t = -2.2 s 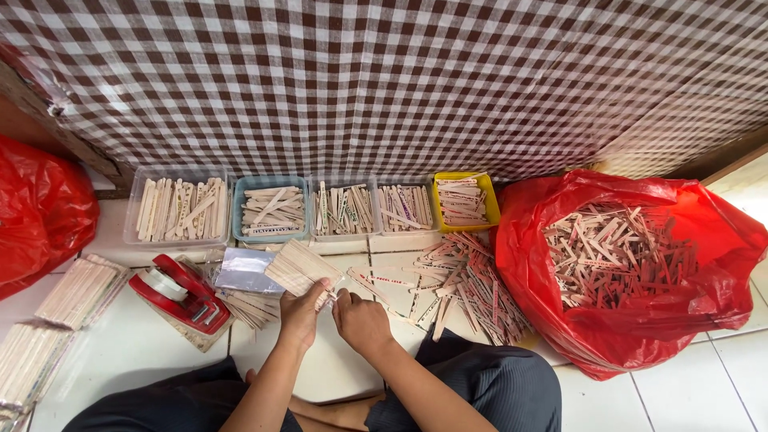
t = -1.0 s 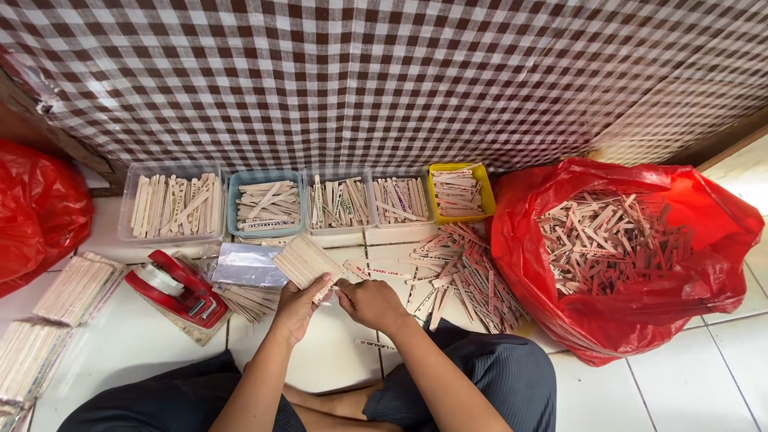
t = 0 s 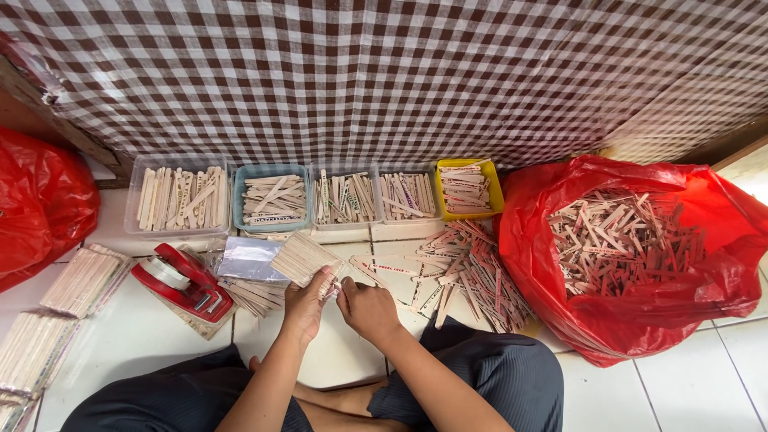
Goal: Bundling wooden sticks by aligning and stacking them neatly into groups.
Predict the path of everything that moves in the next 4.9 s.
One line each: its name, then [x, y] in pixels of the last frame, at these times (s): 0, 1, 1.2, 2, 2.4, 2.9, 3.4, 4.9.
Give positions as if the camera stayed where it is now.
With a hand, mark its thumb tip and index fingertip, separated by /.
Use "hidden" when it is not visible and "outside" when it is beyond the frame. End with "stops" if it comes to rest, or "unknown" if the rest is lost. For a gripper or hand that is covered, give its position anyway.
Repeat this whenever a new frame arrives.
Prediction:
clear plastic packet of wooden sticks: [307, 263] [309, 262] [306, 260] [312, 259] [308, 265] [285, 262] stops
single wooden stick: [367, 271] [367, 271] [367, 271] [367, 271] [367, 271] [367, 271] [361, 269] [347, 274]
left hand: [331, 267]/[322, 264] [338, 272]/[330, 267] [337, 272]/[326, 265] [340, 274]/[333, 267] [339, 276]/[332, 271] [316, 269]/[306, 267] [314, 260]/[304, 259] [310, 257]/[301, 257]
right hand: [341, 292]/[347, 293] [348, 290]/[354, 291] [348, 290]/[352, 290] [347, 289]/[356, 289] [347, 291]/[354, 285] [370, 285]/[371, 282] [355, 275]/[357, 266] [343, 272]/[342, 287]

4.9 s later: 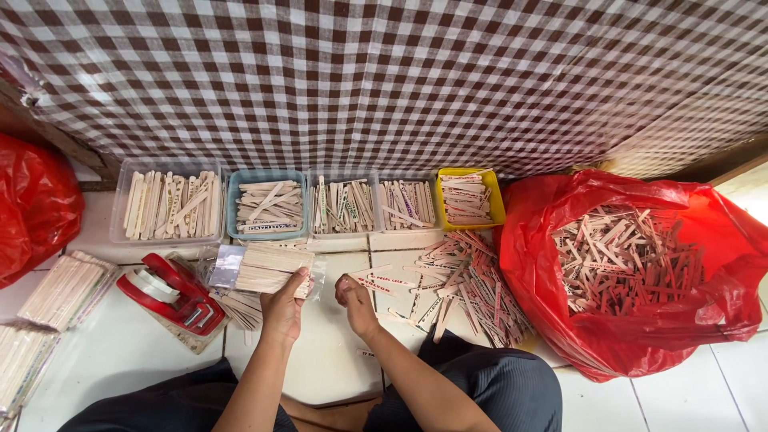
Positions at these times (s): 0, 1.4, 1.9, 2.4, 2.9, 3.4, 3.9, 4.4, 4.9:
clear plastic packet of wooden sticks: [276, 270] [292, 273] [299, 281] [302, 284] [299, 281] [293, 282] [299, 282] [294, 283] [293, 293]
single wooden stick: [344, 286] [332, 296] [339, 298] [338, 298] [333, 305] [333, 299] hidden hidden hidden
left hand: [307, 269]/[297, 268] [325, 282]/[316, 277] [331, 292]/[319, 279] [329, 297]/[321, 284] [322, 297]/[316, 283] [322, 300]/[309, 274] [328, 301]/[310, 270] [322, 303]/[306, 276] [325, 295]/[298, 274]
right hand: [341, 283]/[339, 299] [336, 301]/[343, 301] [347, 305]/[352, 302] [346, 305]/[349, 302] [340, 312]/[349, 314] [340, 308]/[345, 301] [343, 308]/[340, 295] [350, 306]/[348, 298] [338, 309]/[346, 309]

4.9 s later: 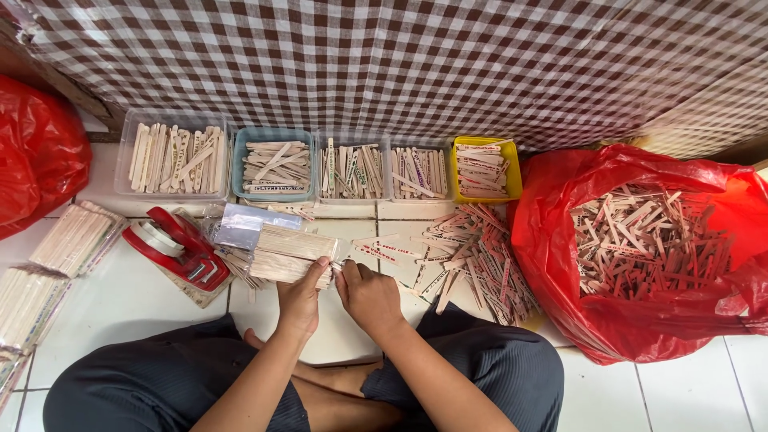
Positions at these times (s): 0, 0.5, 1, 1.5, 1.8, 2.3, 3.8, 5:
left hand: [327, 259]/[301, 237] [331, 264]/[297, 237] [333, 261]/[296, 237] [333, 263]/[304, 244] [333, 264]/[305, 248] [336, 274]/[318, 254] [329, 249]/[320, 244] [329, 248]/[320, 241]
right hand: [339, 274]/[347, 274] [340, 273]/[349, 280] [342, 276]/[347, 283] [339, 280]/[343, 286] [338, 281]/[345, 287] [345, 287]/[353, 293] [341, 277]/[347, 278] [345, 274]/[350, 274]

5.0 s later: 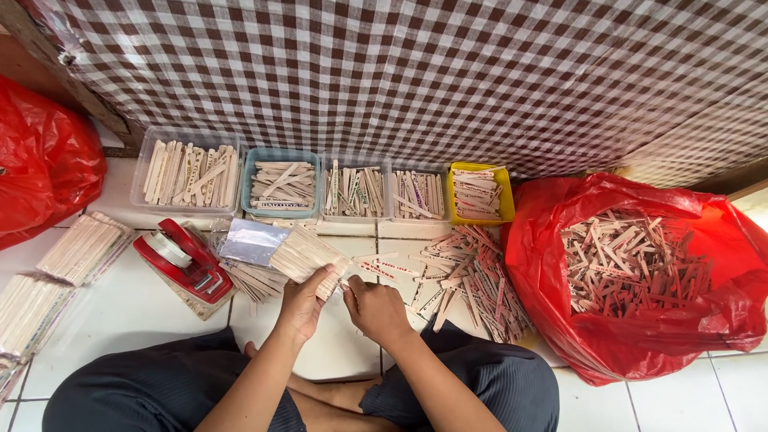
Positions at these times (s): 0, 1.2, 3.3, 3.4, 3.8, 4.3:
clear plastic packet of wooden sticks: [310, 260] [313, 257] hidden [292, 273] [323, 273] [320, 265]
single wooden stick: [343, 282] [339, 287] hidden hidden [358, 298] [353, 291]
right hand: [348, 291]/[353, 291] [343, 292]/[347, 290] [352, 280]/[353, 270] [334, 297]/[335, 286] [359, 307]/[366, 302] [352, 300]/[362, 304]

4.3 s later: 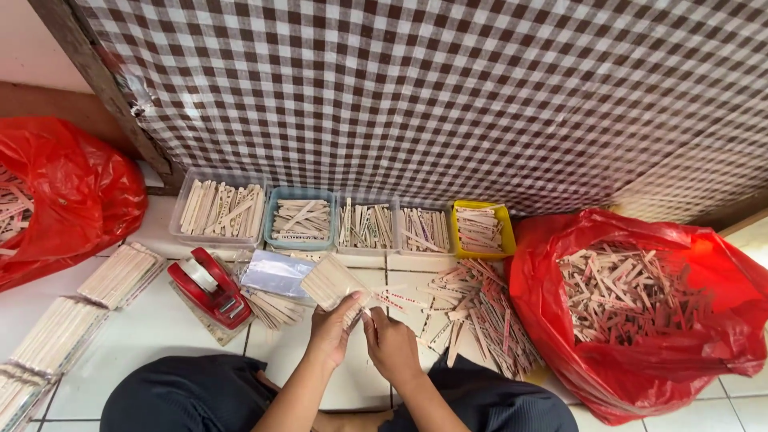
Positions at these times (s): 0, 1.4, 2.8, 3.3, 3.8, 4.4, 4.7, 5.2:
clear plastic packet of wooden sticks: [335, 286] [335, 280] [371, 289] [375, 291] [374, 283] [333, 292] [330, 293] [319, 286]
single wooden stick: [365, 311] [361, 306] [398, 299] [400, 305] [402, 298] [377, 303] [351, 314] [353, 308]
right hand: [365, 319]/[374, 324] [363, 314]/[367, 305] [383, 296]/[384, 309] [386, 296]/[387, 309] [387, 292]/[397, 305] [368, 308]/[373, 302] [355, 326]/[360, 327] [356, 320]/[359, 319]

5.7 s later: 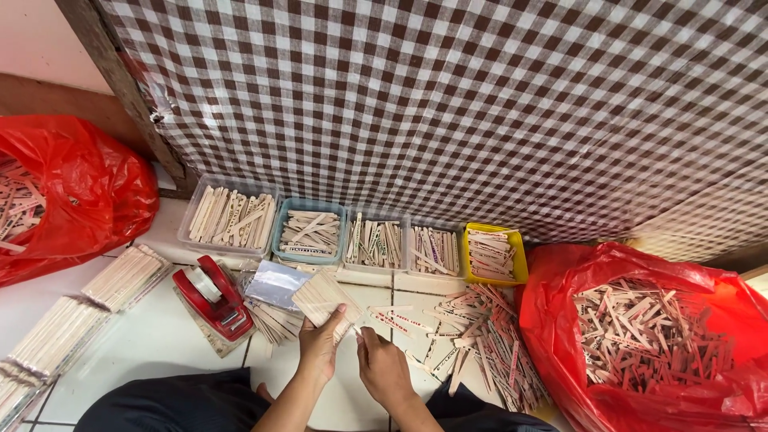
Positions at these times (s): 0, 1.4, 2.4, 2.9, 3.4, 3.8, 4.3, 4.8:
clear plastic packet of wooden sticks: [326, 304] [326, 301] [360, 287] [353, 294] [345, 297] stops
single wooden stick: [358, 331] [362, 338] [389, 316] [377, 326] [368, 327] stops
left hand: [344, 308]/[331, 299] [344, 304]/[330, 300] [384, 300]/[365, 284] [378, 305]/[363, 295] [367, 313]/[357, 304] [364, 313]/[354, 306] stops
right hand: [360, 341]/[364, 343] [361, 341]/[367, 341] [388, 323]/[395, 331] [378, 332]/[385, 337] [368, 336]/[376, 339] [366, 338]/[375, 340] [365, 334]/[374, 340] [363, 338]/[369, 343]

